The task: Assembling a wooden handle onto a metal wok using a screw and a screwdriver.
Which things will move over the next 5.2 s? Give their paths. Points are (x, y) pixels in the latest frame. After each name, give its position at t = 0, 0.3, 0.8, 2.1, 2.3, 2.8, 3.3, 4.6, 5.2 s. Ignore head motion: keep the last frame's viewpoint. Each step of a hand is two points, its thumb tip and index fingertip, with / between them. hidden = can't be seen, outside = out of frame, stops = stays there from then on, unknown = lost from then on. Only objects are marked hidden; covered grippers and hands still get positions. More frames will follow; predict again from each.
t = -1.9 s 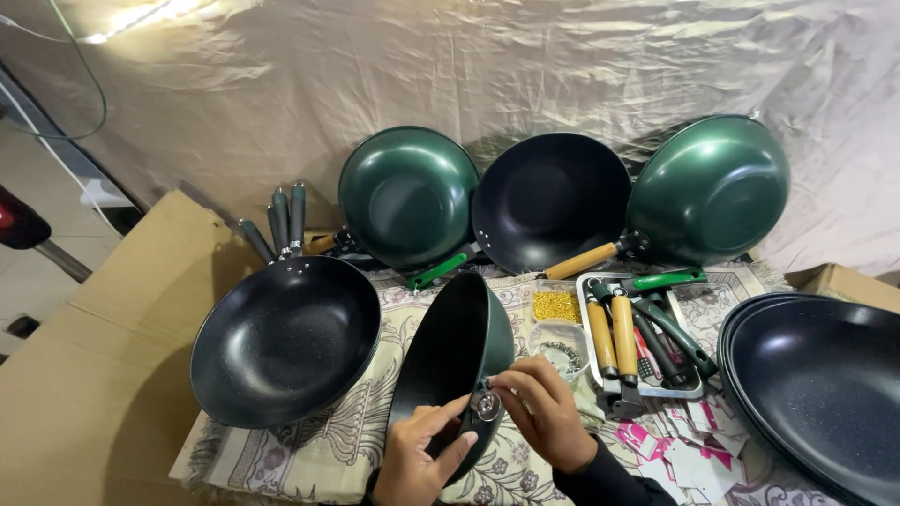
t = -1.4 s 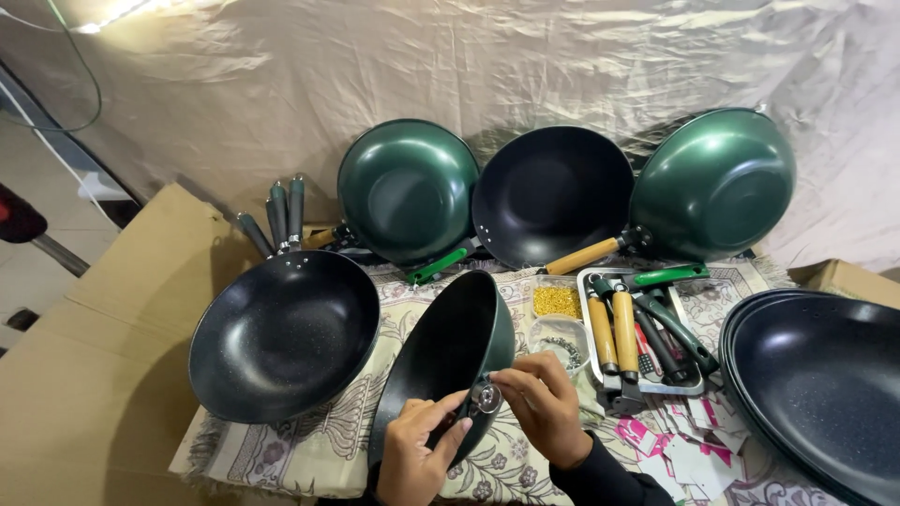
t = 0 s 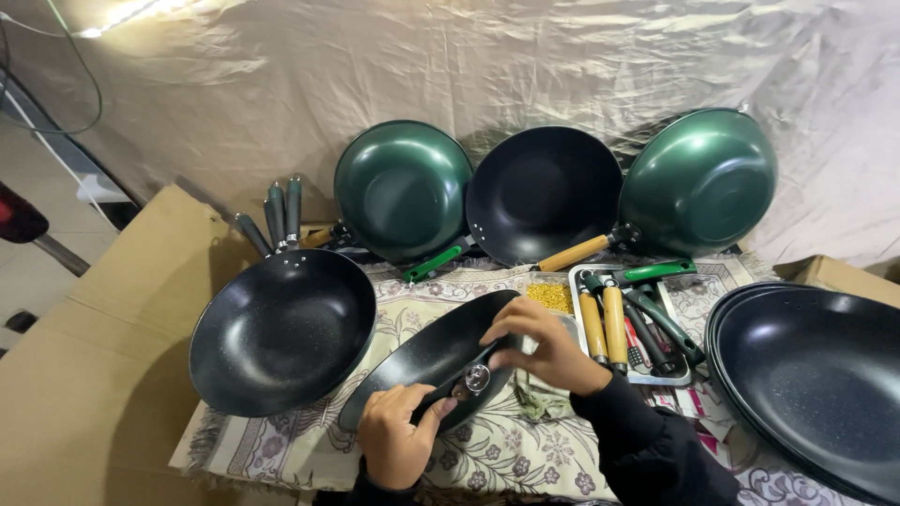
left hand: (452, 399)/(434, 395) (447, 398)/(430, 393) (451, 400)/(432, 395) (454, 403)/(438, 403) (455, 404)/(439, 406) (457, 404)/(441, 403) (460, 404)/(445, 407) stops
right hand: (487, 367)/(483, 345) (540, 301)/(541, 295) (552, 336)/(536, 322) (553, 329)/(552, 339) (549, 340)/(541, 336) (542, 309)/(543, 312) (469, 313)/(472, 314) (459, 389)/(441, 393) (466, 395)/(437, 398)

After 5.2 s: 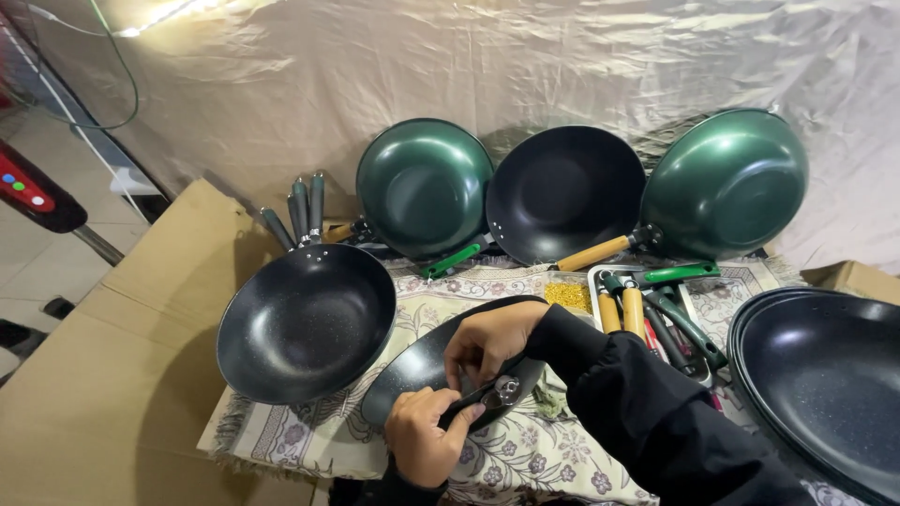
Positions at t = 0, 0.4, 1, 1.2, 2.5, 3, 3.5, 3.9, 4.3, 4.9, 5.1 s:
left hand: (480, 404)/(462, 406) (476, 406)/(458, 405) (472, 404)/(454, 401) (470, 399)/(453, 396) (469, 396)/(462, 389) (468, 397)/(463, 390) (468, 396)/(465, 394) (472, 399)/(467, 394) (469, 399)/(466, 396) (470, 389)/(464, 383) (471, 388)/(466, 383)
right hand: (484, 387)/(455, 390) (477, 386)/(450, 393) (518, 370)/(455, 376) (509, 372)/(446, 373) (563, 350)/(554, 352) (563, 346)/(561, 352) (562, 342)/(563, 344) (563, 342)/(563, 344) (549, 318)/(554, 319) (495, 397)/(502, 387) (486, 394)/(488, 393)

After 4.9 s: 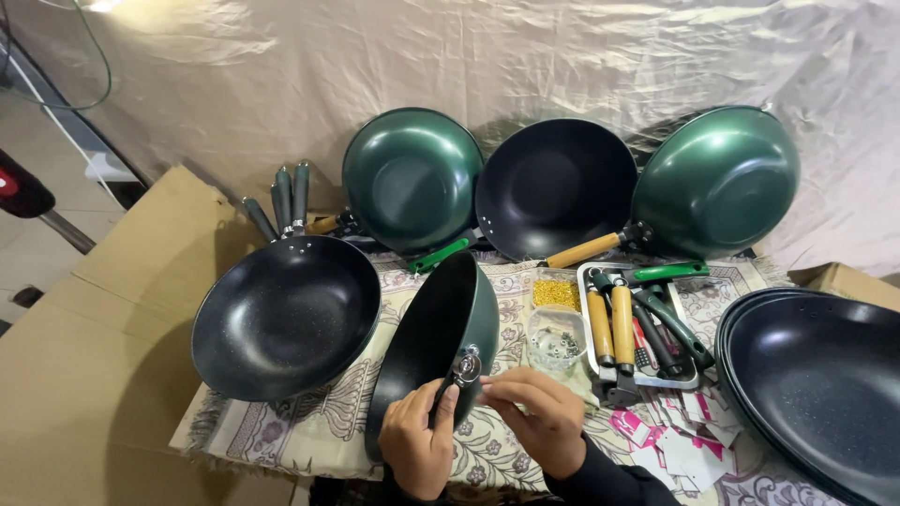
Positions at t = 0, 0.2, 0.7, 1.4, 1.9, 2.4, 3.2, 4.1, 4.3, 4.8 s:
right hand: (478, 400)/(485, 390) (469, 397)/(470, 396) (472, 397)/(465, 387) (476, 383)/(475, 379) (466, 387)/(477, 383) (474, 387)/(481, 385) (483, 391)/(476, 383) (475, 388)/(485, 383) (472, 391)/(487, 390) (473, 396)/(489, 395)

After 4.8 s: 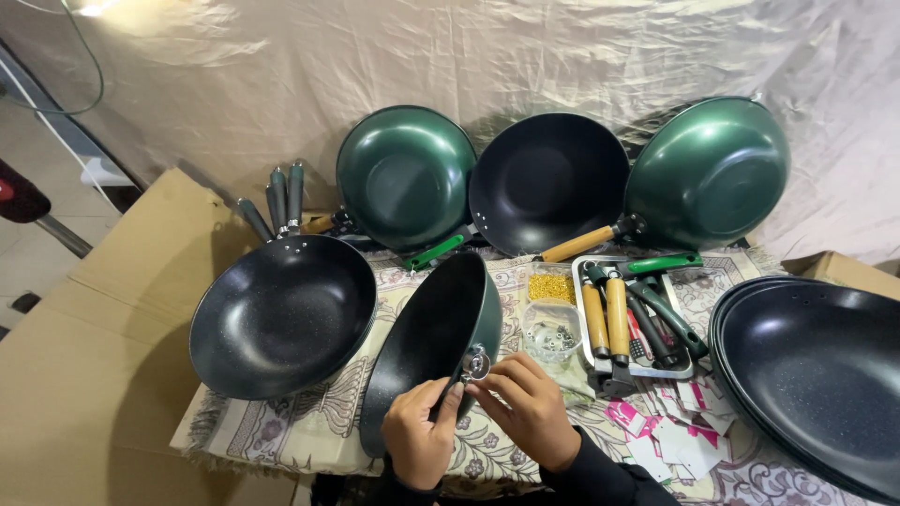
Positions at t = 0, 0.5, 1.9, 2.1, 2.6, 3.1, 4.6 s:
right hand: (466, 390)/(482, 388) (462, 402)/(479, 400) (467, 386)/(468, 378) (463, 382)/(478, 383) (460, 386)/(476, 383) (462, 388)/(480, 383) (468, 388)/(465, 379)

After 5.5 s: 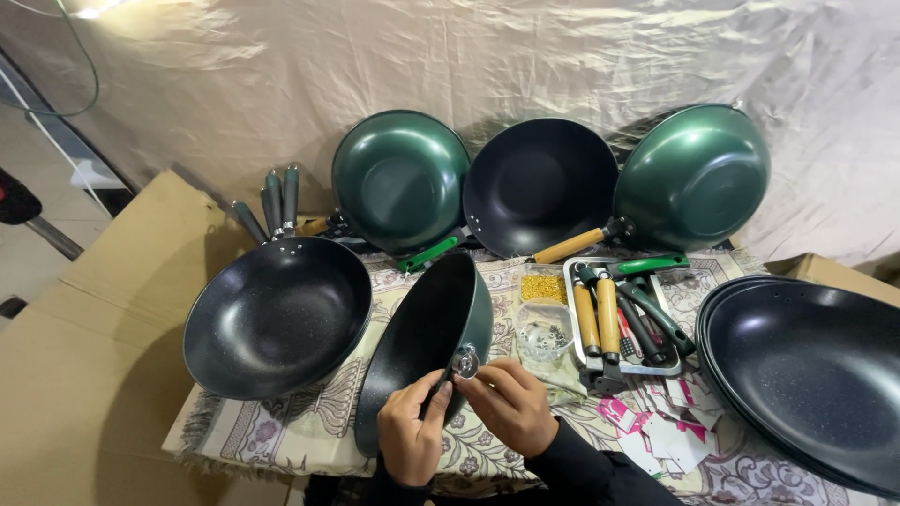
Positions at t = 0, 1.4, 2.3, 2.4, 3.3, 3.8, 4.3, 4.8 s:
green wok with black interior and metal handle socket: (427, 346) (428, 345) (425, 347) (426, 347) (431, 350) (450, 375) (461, 383) (468, 396)
clear round plastic tub of screws: (543, 332) (543, 324) (498, 286) (496, 285) (489, 262) stops
left hand: (446, 386)/(448, 373) (449, 382)/(443, 370) (439, 380)/(435, 376) (441, 381)/(435, 376) (460, 382)/(456, 374) (535, 413)/(534, 405) (537, 366)/(546, 357) (486, 317)/(495, 294)
right hand: (460, 387)/(459, 379) (525, 351)/(530, 326) (492, 308)/(495, 310) (491, 302)/(495, 302) (495, 371)/(506, 334) (530, 378)/(553, 396) (541, 356)/(563, 358) (538, 350)/(552, 337)

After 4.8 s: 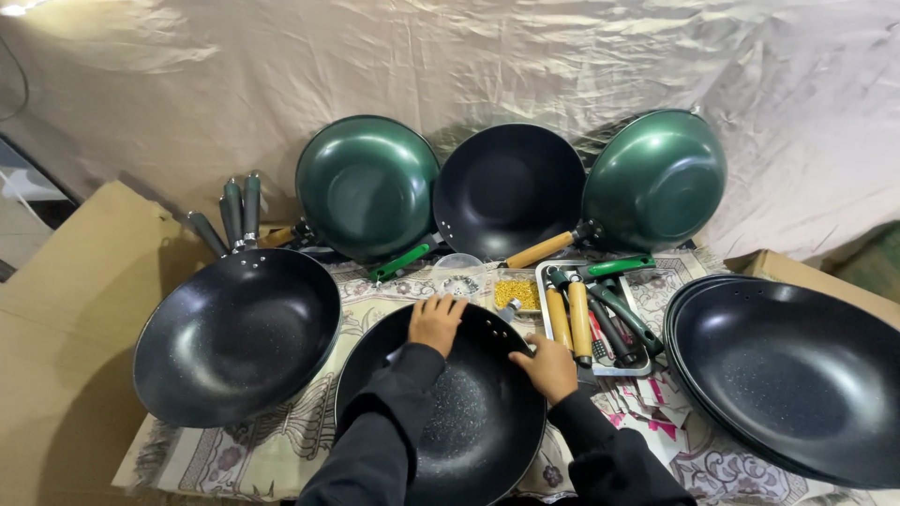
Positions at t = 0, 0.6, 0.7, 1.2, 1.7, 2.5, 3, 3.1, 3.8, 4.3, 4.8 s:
green wok with black interior and metal handle socket: (442, 403) (447, 404) (451, 401) (460, 394) (464, 392) (444, 384) (444, 384) (444, 384) (459, 392) (472, 396) (473, 397)
red-handled screwdriver: (596, 335) (596, 335) (596, 335) (596, 335) (596, 335) (584, 324) (594, 315) (600, 310) (506, 303) (486, 330) (463, 359)
left hand: (458, 322)/(466, 299) (404, 326)/(403, 308) (395, 325)/(395, 309) (398, 326)/(396, 310) (396, 328)/(391, 308) (578, 361)/(581, 341) (574, 355)/(579, 333) (572, 347)/(573, 328) (393, 328)/(406, 300) (427, 328)/(426, 300) (468, 341)/(462, 356)
right hand: (510, 354)/(524, 340) (522, 358)/(536, 353) (518, 345)/(530, 340) (519, 324)/(529, 321) (517, 321)/(527, 319) (578, 348)/(595, 333) (593, 329)/(607, 322) (599, 322)/(613, 313) (532, 315)/(525, 314) (469, 351)/(477, 333) (455, 383)/(460, 367)

